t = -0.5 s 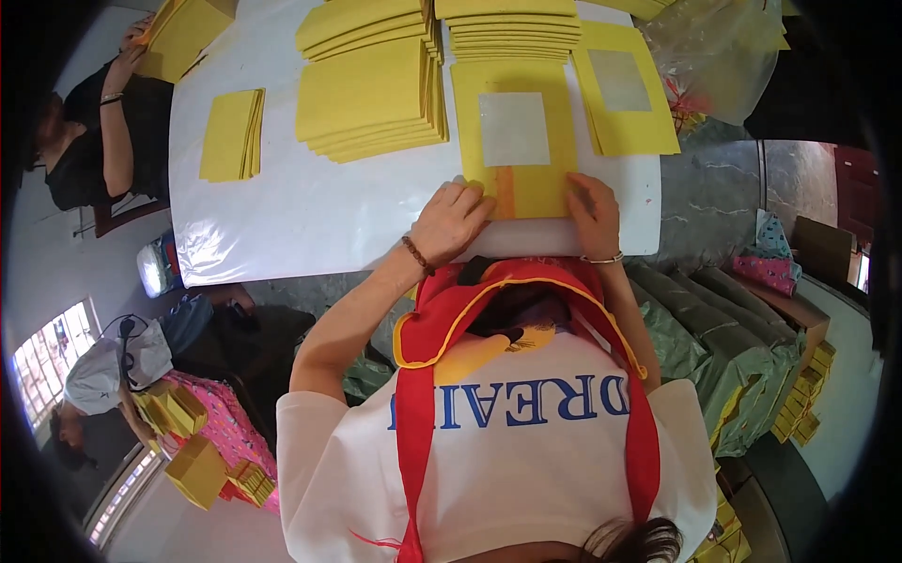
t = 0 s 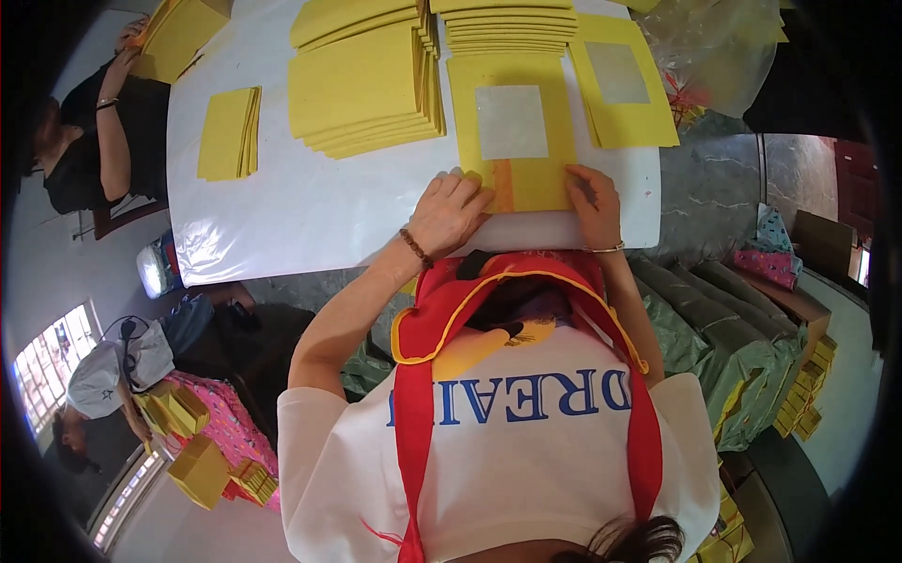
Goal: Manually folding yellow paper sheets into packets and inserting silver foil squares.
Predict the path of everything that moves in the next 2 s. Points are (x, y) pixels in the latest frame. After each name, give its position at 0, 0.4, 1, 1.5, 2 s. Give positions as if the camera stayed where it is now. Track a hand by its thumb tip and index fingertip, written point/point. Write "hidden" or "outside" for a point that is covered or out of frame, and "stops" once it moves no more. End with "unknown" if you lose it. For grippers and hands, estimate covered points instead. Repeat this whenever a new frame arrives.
left hand: (482, 217)/(490, 194) (482, 211)/(489, 200) (483, 197)/(481, 193) (484, 189)/(482, 189) (481, 182)/(482, 184)

